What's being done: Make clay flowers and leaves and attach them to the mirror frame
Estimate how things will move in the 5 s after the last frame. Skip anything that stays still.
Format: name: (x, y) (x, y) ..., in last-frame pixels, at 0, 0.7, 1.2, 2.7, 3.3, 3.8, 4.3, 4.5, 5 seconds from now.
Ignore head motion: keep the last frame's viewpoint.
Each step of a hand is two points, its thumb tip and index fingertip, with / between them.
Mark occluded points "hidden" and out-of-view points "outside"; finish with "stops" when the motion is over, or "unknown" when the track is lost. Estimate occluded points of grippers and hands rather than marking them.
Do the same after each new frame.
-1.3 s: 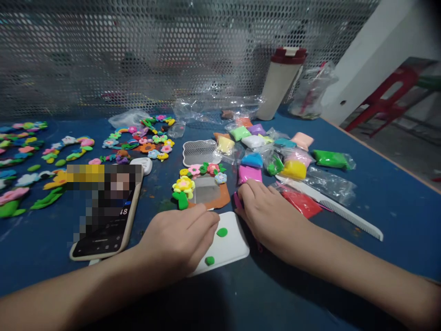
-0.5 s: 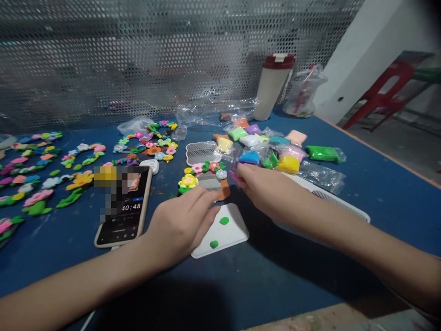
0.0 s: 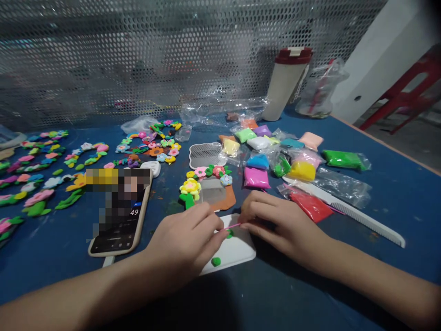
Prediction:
pink plastic clay knife: (239, 224) (238, 229) (237, 228) (236, 229) (236, 228) (237, 227) (235, 230) (236, 227) (251, 224)
left hand: (223, 229)/(216, 237) (217, 229)/(215, 237) (219, 230)/(213, 240) (218, 231)/(212, 244) (215, 232)/(209, 246) (218, 229)/(215, 237) (227, 230)/(230, 231) (228, 232)/(231, 227) (216, 215)/(217, 222)
right hand: (243, 224)/(243, 232) (238, 227)/(239, 232) (241, 226)/(239, 232) (241, 228)/(239, 233) (240, 229)/(237, 232) (241, 225)/(241, 232) (240, 228)/(241, 236) (242, 228)/(242, 234) (244, 226)/(235, 219)

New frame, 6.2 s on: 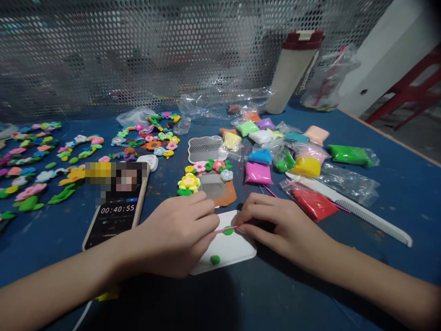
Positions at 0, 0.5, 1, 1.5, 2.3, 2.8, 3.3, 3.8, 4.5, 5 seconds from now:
pink plastic clay knife: (235, 227) (234, 228) (234, 228) (233, 227) (235, 230) (235, 226) (257, 211) (261, 218) (256, 234) (254, 234)
left hand: (215, 229)/(205, 239) (215, 230)/(205, 236) (206, 233)/(201, 238) (202, 236)/(194, 241) (226, 236)/(225, 227) (227, 235)/(228, 220) (220, 208)/(218, 220) (212, 211)/(210, 221) (212, 218)/(202, 230) (209, 219)/(198, 235)
right hand: (241, 226)/(237, 233) (242, 227)/(235, 233) (243, 227)/(235, 233) (243, 227)/(236, 233) (243, 229)/(239, 237) (245, 226)/(241, 235) (255, 219)/(253, 206) (244, 226)/(236, 230) (237, 232)/(236, 238) (235, 234)/(233, 240)

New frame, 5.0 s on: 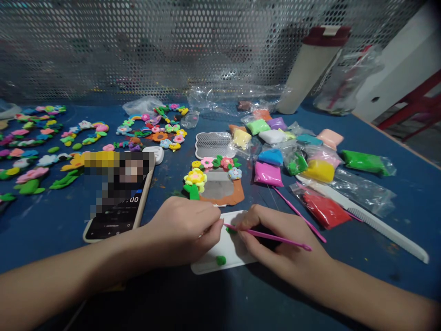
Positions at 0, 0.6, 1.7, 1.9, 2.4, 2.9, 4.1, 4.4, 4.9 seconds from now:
pink plastic clay knife: (266, 236) (266, 230) (266, 218) (264, 212) (265, 212) (267, 217) (264, 211) (270, 212) (275, 222)
left hand: (218, 218)/(204, 233) (237, 232)/(208, 233) (238, 231)/(210, 232) (239, 230)/(210, 232) (237, 230)/(209, 232) (237, 231)/(209, 232) (229, 235)/(230, 230) (229, 237)/(230, 229) (231, 234)/(233, 226)
right hand: (244, 235)/(243, 242) (244, 230)/(238, 238) (246, 224)/(241, 231) (246, 219)/(242, 223) (246, 218)/(241, 224) (246, 219)/(243, 228) (245, 219)/(240, 226) (250, 218)/(243, 225) (256, 226)/(246, 231)

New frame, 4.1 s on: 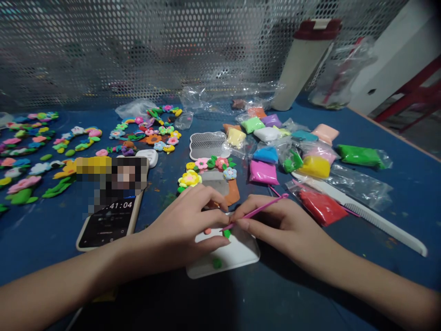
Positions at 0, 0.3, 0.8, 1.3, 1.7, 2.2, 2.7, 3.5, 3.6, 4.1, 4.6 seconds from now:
pink plastic clay knife: (257, 211) (262, 213) (268, 223) (266, 226) (264, 226) (267, 227) (267, 228) (269, 238) (271, 243) (285, 234) (276, 231)
right hand: (238, 221)/(232, 228) (243, 220)/(236, 227) (249, 227)/(239, 233) (248, 230)/(237, 234) (247, 231)/(236, 235) (250, 231)/(237, 236) (249, 233)/(238, 240) (248, 240)/(235, 244) (247, 243)/(235, 247) (272, 220)/(253, 217) (280, 224)/(256, 218)

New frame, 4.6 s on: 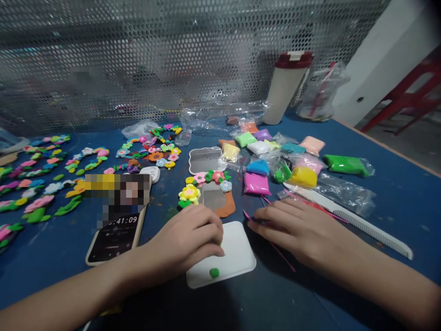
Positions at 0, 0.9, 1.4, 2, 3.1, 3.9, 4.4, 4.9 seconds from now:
flat green clay leaf: hidden hidden (229, 211) (239, 195) (241, 196) (250, 183) (244, 177) (241, 177)
mirror with brown clay frame and flowers: (209, 194) (209, 194) (207, 197) (208, 196) (207, 208) (211, 205) stops
left hand: (222, 247)/(219, 246) (207, 197)/(207, 206) (201, 156)/(204, 160) (204, 162)/(198, 171) (203, 164)/(197, 178) (217, 177)/(211, 185) (221, 176)/(214, 185) (221, 175)/(214, 185)
right hand: (268, 232)/(249, 228) (221, 238)/(216, 236) (232, 215)/(223, 215) (241, 196)/(236, 196) (240, 199)/(237, 199) (248, 184)/(248, 182) (241, 179)/(239, 175) (243, 177)/(239, 174)

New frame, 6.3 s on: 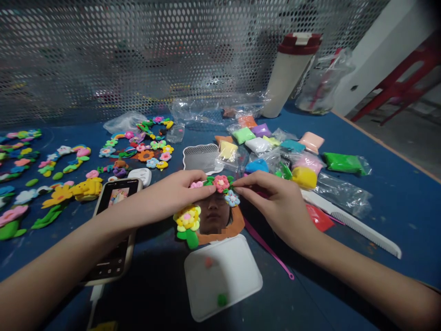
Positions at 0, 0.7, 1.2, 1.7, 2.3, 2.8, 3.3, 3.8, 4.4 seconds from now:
small green clay lump: (222, 300) (222, 300) (222, 300) (222, 300) (222, 300) (232, 273) (241, 247) (244, 240) (240, 244)
mirror with brown clay frame and flowers: (212, 211) (212, 212) (209, 213) (203, 208) (201, 203) stops
left hand: (222, 188)/(215, 194) (220, 182)/(211, 195) (216, 193)/(212, 194) (213, 196)/(209, 188) (203, 183)/(205, 172) (217, 238)/(217, 243) (217, 286)/(216, 307) (217, 290)/(217, 314) (207, 244)/(208, 251)
right hand: (238, 188)/(233, 190) (237, 187)/(237, 186) (267, 171)/(262, 176) (273, 172)/(265, 177) (267, 178)/(260, 184) outside/(221, 325) (239, 261)/(240, 259) (242, 256)/(241, 260) (236, 259)/(235, 258)

